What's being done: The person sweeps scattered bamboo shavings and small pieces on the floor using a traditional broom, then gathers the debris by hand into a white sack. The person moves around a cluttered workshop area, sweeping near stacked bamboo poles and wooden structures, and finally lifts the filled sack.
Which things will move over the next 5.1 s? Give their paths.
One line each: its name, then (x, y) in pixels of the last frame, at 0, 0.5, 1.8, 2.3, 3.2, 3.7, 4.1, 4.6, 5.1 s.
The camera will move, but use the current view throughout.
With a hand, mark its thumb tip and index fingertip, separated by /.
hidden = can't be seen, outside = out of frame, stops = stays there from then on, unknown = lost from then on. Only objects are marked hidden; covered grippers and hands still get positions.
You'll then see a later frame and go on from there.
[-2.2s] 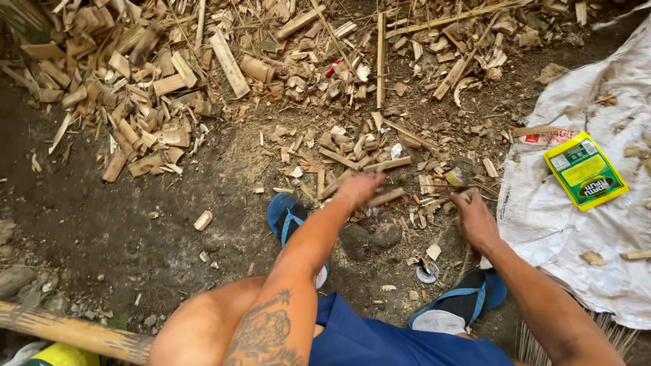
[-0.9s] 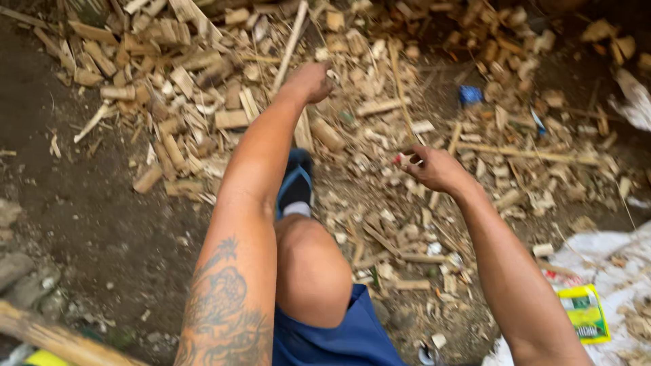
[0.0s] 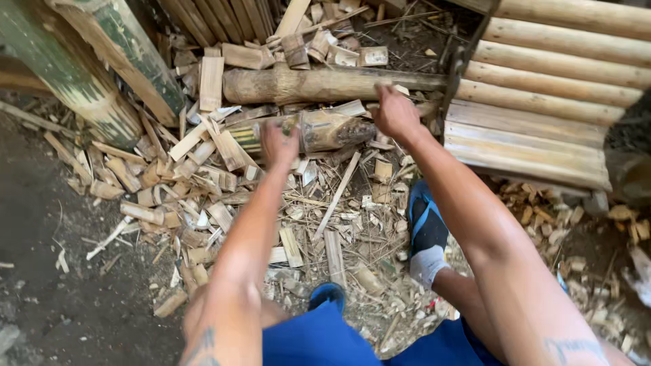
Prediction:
short green-streaked bamboo section: (300, 132) (291, 140) (344, 128) outside hidden hidden hidden hidden hidden
tan bamboo log: (305, 84) (303, 98) (421, 15) outside hidden hidden hidden hidden hidden
handful of bamboo scraps: hidden hidden hidden hidden hidden (226, 175) (239, 165) (327, 188) (410, 226)
left hand: (301, 131)/(281, 126) (299, 126)/(291, 148) (356, 185)/(332, 139) outside (254, 189)/(248, 185) (209, 215)/(177, 224) (229, 174)/(205, 175) (331, 201)/(309, 193) (398, 231)/(392, 217)
right hand: (373, 116)/(379, 87) (365, 139)/(370, 104) (421, 122)/(421, 111) (485, 15)/outside (328, 112)/(329, 97) (236, 150)/(249, 124) (249, 176)/(257, 163) (347, 204)/(350, 205) (405, 244)/(433, 229)

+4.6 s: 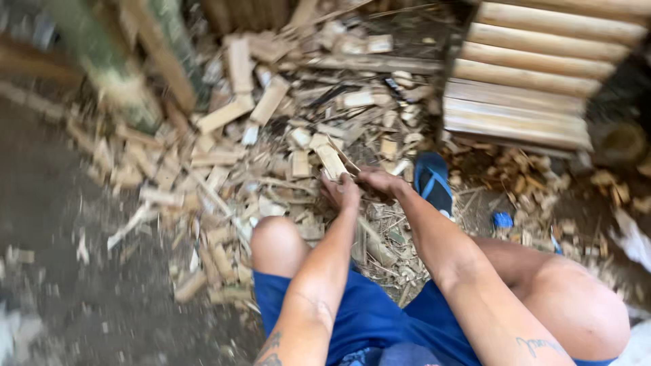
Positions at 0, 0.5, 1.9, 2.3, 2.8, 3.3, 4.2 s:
white woven sack: (633, 259) (633, 259) (633, 259) (633, 259) (633, 259) (633, 259) outside
handful of bamboo scraps: (338, 166) (417, 195) outside hidden hidden hidden hidden
left hand: (344, 174)/(322, 169) (407, 197)/(400, 187) outside (471, 301)/(465, 288) (405, 280)/(401, 268) (475, 334)/(473, 322) (461, 316)/(459, 304)
right hand: (358, 179)/(359, 181) (414, 209)/(437, 198) unknown

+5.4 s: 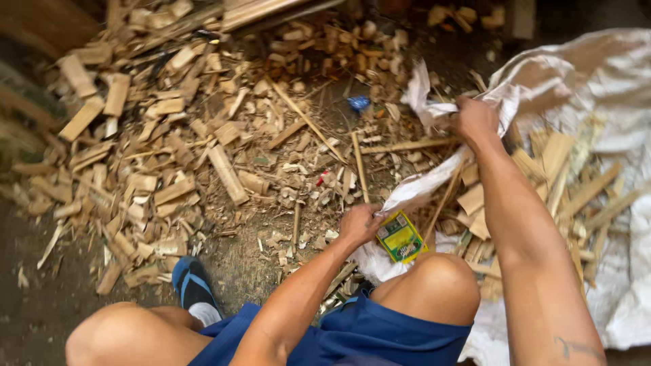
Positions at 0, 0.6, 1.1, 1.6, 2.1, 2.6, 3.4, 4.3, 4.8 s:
white woven sack: (559, 193) (419, 167) (471, 198) stops
handful of bamboo chips: hidden hidden hidden (166, 150) (176, 155) (228, 109) (477, 162) stops
handful of bamboo splinters: hidden hidden hidden hidden hidden hidden (281, 170) (273, 158) (303, 95)
left hand: (382, 217)/(378, 210) (321, 174)/(318, 173) (153, 137)/(152, 134) (149, 164)/(120, 173) (158, 160)/(164, 163) (204, 111)/(210, 109) (269, 144)/(259, 136) (271, 148)/(250, 160) (300, 98)/(287, 82)
right hand: (456, 112)/(458, 102) (395, 27)/(410, 14) (180, 141)/(198, 127) (173, 137)/(198, 112) (151, 157)/(173, 141) (217, 117)/(234, 102) (291, 215)/(289, 191) (270, 161)/(288, 145) (310, 109)/(321, 92)

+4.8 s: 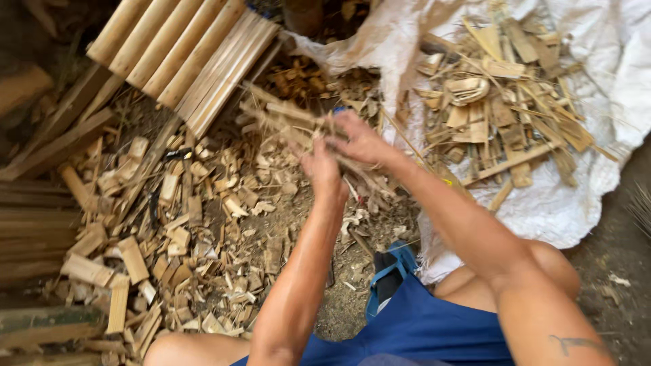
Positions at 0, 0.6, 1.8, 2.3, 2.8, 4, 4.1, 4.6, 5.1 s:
tan and green bamboo pole: (51, 327) (51, 327) (51, 327) (51, 327) outside outside outside hidden hidden
handful of bamboo splinters: (310, 137) (526, 66) hidden hidden hidden hidden hidden hidden hidden
left hand: (320, 139)/(292, 137) (431, 148)/(416, 127) (169, 330)/(156, 327) (31, 347)/outside outside (64, 230)/(51, 226) (75, 246)/(64, 243) outside outside
right hand: (328, 143)/(322, 124) (547, 79)/(563, 64) (194, 306)/(180, 287) (121, 331)/(124, 315) (40, 348)/(43, 333) outside outside (45, 364)/(48, 345) outside

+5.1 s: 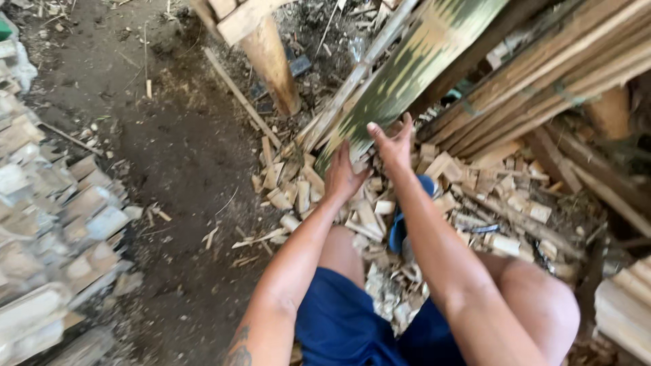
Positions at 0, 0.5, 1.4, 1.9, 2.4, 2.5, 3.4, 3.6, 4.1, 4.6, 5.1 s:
thick green bamboo pole: (407, 76) (426, 55) (348, 60) (317, 102) stops
bundle of bamboo chips and sticks: hidden hidden hidden hidden hidden hidden hidden hidden (355, 263) (353, 280) (365, 298)
left hand: (369, 170)/(342, 138) (364, 157)/(335, 119) (317, 126)/(305, 105) (288, 172)/(270, 161) (313, 227)/(303, 206) (302, 221)/(294, 199) (325, 186)/(306, 163) (342, 217)/(336, 200) (332, 250)/(317, 228) (313, 276)/(292, 254) (359, 285)/(338, 259)
right hand: (371, 125)/(408, 111) (371, 113)/(388, 96) (364, 115)/(369, 102) (340, 168)/(346, 143) (338, 250)/(334, 242) (346, 262)/(345, 260) (353, 250)/(356, 237) (387, 266)/(398, 252) (382, 254)/(395, 236) (379, 285)/(392, 253) (384, 297)/(394, 264)

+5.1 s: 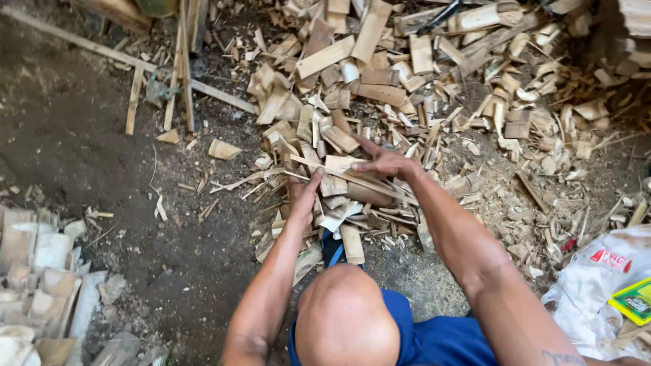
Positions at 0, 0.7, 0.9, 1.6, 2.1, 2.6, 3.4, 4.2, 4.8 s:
bundle of bamboo chips and sticks: (341, 183) (490, 188) (603, 242) hidden hidden hidden hidden hidden hidden
bundle of flat bamboo offcuts: hidden hidden hidden hidden hidden (377, 137) (371, 106) (530, 187) outside
left hand: (323, 173)/(293, 160) (524, 176)/(520, 161) outside/(650, 227) (370, 139)/(351, 132) (318, 187)/(294, 190) (301, 151)/(274, 147) (366, 127)/(333, 94) (531, 178)/(518, 152) outside
right hand: (353, 170)/(355, 131) (517, 185)/(524, 167) (625, 243)/(638, 225) (464, 202)/(483, 189) (385, 208)/(436, 196) (434, 127)/(474, 104) (389, 102)/(400, 89) (549, 184)/(553, 163) outside

